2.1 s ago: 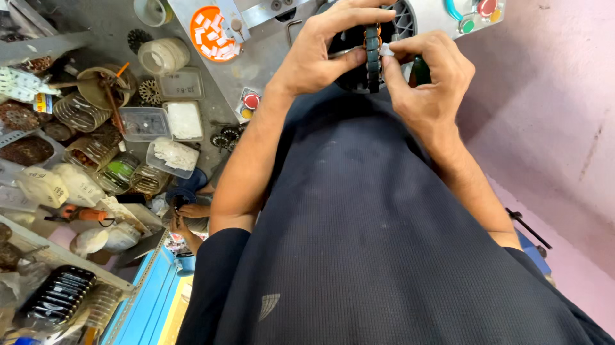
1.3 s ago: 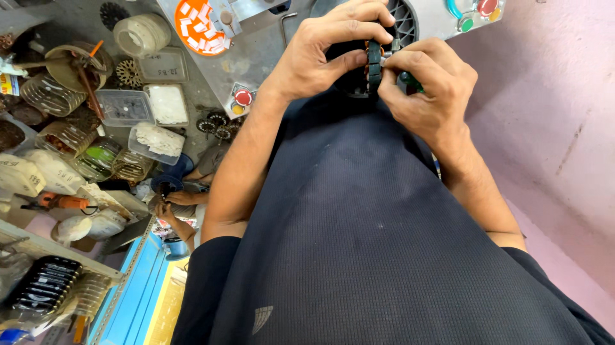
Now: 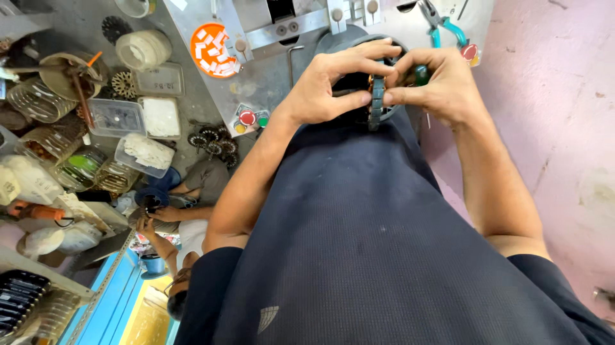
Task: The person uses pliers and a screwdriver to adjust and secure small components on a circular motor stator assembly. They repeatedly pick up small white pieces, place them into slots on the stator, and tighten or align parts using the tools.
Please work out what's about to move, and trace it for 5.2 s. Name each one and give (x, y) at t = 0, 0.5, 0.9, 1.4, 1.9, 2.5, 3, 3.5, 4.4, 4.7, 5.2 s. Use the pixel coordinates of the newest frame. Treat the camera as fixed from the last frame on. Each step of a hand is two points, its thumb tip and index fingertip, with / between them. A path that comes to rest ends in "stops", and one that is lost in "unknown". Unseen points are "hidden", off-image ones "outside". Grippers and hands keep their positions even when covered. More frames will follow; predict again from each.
copper-wound stator with shaft: (377, 99) (360, 102) (366, 104) (360, 104) (349, 94) (355, 80) (351, 83) (355, 84) (362, 73) stops
green-handled screwdriver: (420, 75) (427, 66) (466, 31) (480, 39) (445, 73) (417, 129) (399, 132) (433, 117) (526, 61) (549, 32) (554, 9)
left hand: (370, 101)/(390, 73) (379, 107)/(395, 75) (412, 158)/(419, 61) (399, 148)/(396, 68) (383, 127)/(366, 63) (351, 92)/(365, 56) (354, 96)/(362, 70) (352, 94)/(365, 67) (253, 39)/(251, 33) (220, 37)/(208, 23) (242, 59)/(234, 50)
right hand: (387, 98)/(392, 81) (399, 83)/(407, 73) (450, 38)/outside (478, 37)/(498, 13) (419, 77)/(478, 46) (387, 110)/(443, 134) (375, 110)/(413, 143) (395, 101)/(452, 109) (476, 52)/(561, 39) (516, 32)/outside (527, 2)/outside

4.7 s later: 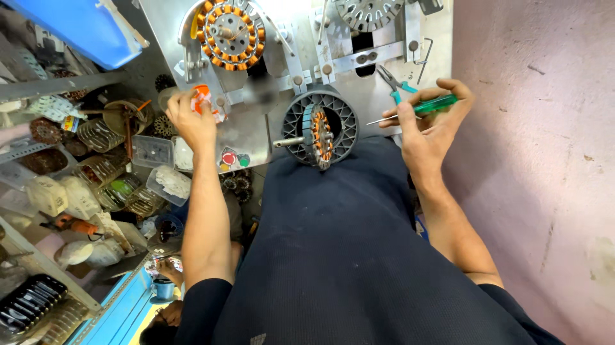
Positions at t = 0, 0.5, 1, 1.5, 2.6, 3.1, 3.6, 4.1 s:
green-handled screwdriver: (427, 107) (435, 90) (422, 100) hidden (336, 191) (352, 185) (347, 185) (280, 180)
left hand: (205, 102)/(195, 93) (221, 118)/(214, 111) (214, 124)/(209, 121) (224, 151)/(228, 145) (241, 161)/(238, 154) (209, 144)/(200, 137) (207, 123)/(203, 121) (222, 143)/(219, 142)
right hand: (404, 106)/(439, 81) (412, 85)/(445, 62) (402, 95)/(432, 78) (271, 175)/(255, 170) (314, 171)/(318, 174) (331, 169)/(334, 166) (328, 170)/(331, 170) (270, 164)/(271, 157)

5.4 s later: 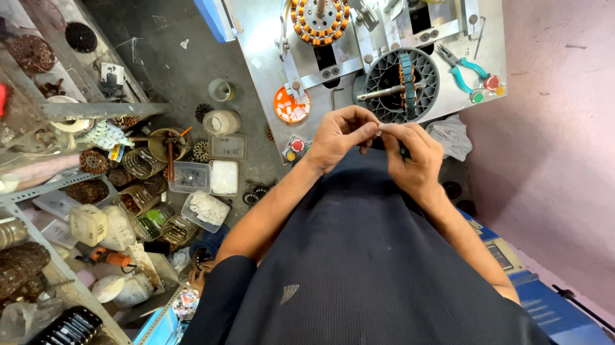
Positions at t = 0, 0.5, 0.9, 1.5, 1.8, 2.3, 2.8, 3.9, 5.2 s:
copper-wound stator with shaft: (407, 84) (407, 84) (407, 84) (407, 84) (434, 103) (432, 111) (439, 109) (451, 103) (452, 94)
green-handled screwdriver: hidden (467, 143) (501, 123) (502, 103) (506, 90) (500, 94) (492, 83) (502, 56) (498, 62)
small white insulation piece: (380, 127) (431, 125) (464, 112) (463, 92) (469, 77) (468, 74) (465, 72) hidden hidden
left hand: (372, 127)/(378, 124) (424, 127)/(425, 121) (460, 114)/(460, 105) (457, 95)/(460, 84) (446, 81)/(469, 42) (450, 86)/(467, 60) (454, 80)/(465, 62) (456, 87)/(469, 59) (461, 84)/(475, 59)
right hand: (386, 132)/(384, 126) (435, 128)/(440, 120) (472, 113)/(476, 105) (466, 93)/(474, 84) (472, 79)/(480, 72) (470, 78)/(478, 68) (470, 77)/(474, 72) (473, 84)/(473, 74) (469, 81)/(469, 74)

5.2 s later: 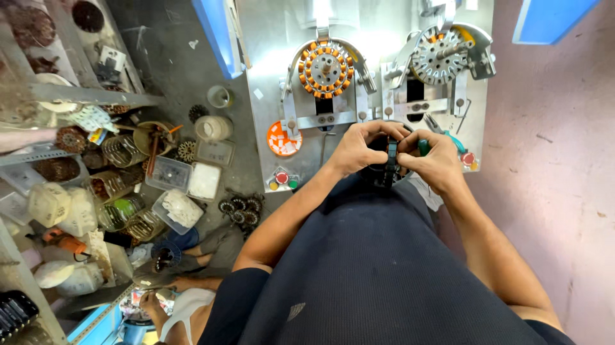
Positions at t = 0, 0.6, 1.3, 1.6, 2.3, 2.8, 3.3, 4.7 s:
copper-wound stator with shaft: (391, 161) (390, 150) (392, 158) (388, 150) (380, 158) (386, 159) (396, 149) (396, 149)
green-handled screwdriver: (423, 147) (419, 149) (465, 159) (444, 171) (418, 153) (440, 137) (473, 150) (492, 168)
left hand: (388, 159)/(401, 141) (385, 155)/(402, 139) (402, 183)/(413, 122) (390, 162)/(401, 121) (381, 157)/(396, 136) (388, 151)/(401, 136) (343, 131)/(341, 124) (297, 135)/(293, 130)
right hand: (399, 156)/(401, 150) (401, 153)/(402, 144) (452, 156)/(490, 147) (419, 164)/(468, 166) (404, 152)/(428, 149) (418, 137)/(450, 125) (448, 140)/(488, 138) (487, 160)/(483, 149)

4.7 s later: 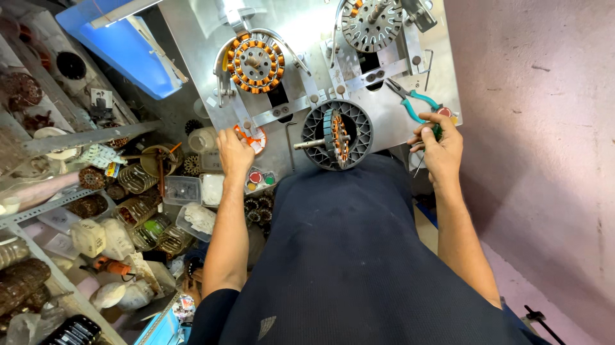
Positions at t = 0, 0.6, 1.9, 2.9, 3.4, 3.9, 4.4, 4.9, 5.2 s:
copper-wound stator with shaft: (335, 138) (335, 138) (335, 138) (333, 159) (333, 157) (334, 157) (344, 157) (344, 162) (342, 149)
green-handled screwdriver: (432, 134) hidden (337, 180) (344, 166) (336, 163) (329, 160) (353, 136) (351, 146) (349, 146)
small white insulation piece: hidden (307, 166) (309, 169) (320, 150) (319, 150) hidden hidden hidden hidden
left hand: (244, 140)/(237, 136) (305, 172)/(301, 162) (304, 172)/(299, 165) (313, 159)/(316, 137) (311, 150)/(314, 135) (308, 151)/(311, 134) (312, 158)/(313, 133) (310, 163)/(314, 139) (310, 155)/(314, 138)
right hand: (425, 127)/(420, 116) (323, 172)/(314, 164) (316, 172)/(316, 166) (325, 152)/(324, 148) (326, 155)/(322, 153) (321, 154)/(320, 151) (328, 153)/(332, 146) (328, 158)/(330, 147) (332, 154)/(333, 146)

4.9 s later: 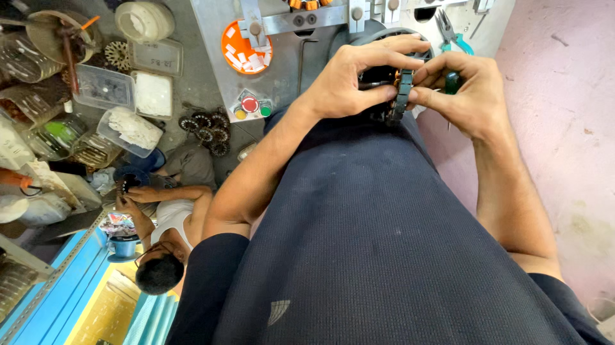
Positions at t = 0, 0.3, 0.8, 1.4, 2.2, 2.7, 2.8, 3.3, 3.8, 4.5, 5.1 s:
copper-wound stator with shaft: (402, 94) (406, 78) (403, 71) (403, 71) (388, 70) (397, 72) (399, 76) (392, 61) (397, 66) (402, 84) (431, 71)
green-handled screwdriver: (452, 83) (445, 81) (490, 81) (475, 100) (494, 101) (472, 124) (468, 128) (467, 111) (460, 91) (486, 84) (585, 99)
left hand: (390, 96)/(419, 65) (399, 86)/(418, 63) (377, 40)/(342, 3) outside (403, 126)/(422, 22) (409, 117)/(440, 49) (409, 92)/(443, 49) (389, 74)/(420, 44) (392, 77)/(418, 47) (401, 85)/(419, 60) (316, 29)/(311, 27)
right hand: (409, 92)/(417, 77) (414, 86)/(421, 77) (490, 78)/(515, 55) (479, 95)/(494, 77) (459, 94)/(545, 101) (437, 105)/(509, 129) (437, 105)/(503, 133) (436, 95)/(490, 127) (436, 84)/(485, 90) (443, 78)/(510, 70) (544, 75)/outside

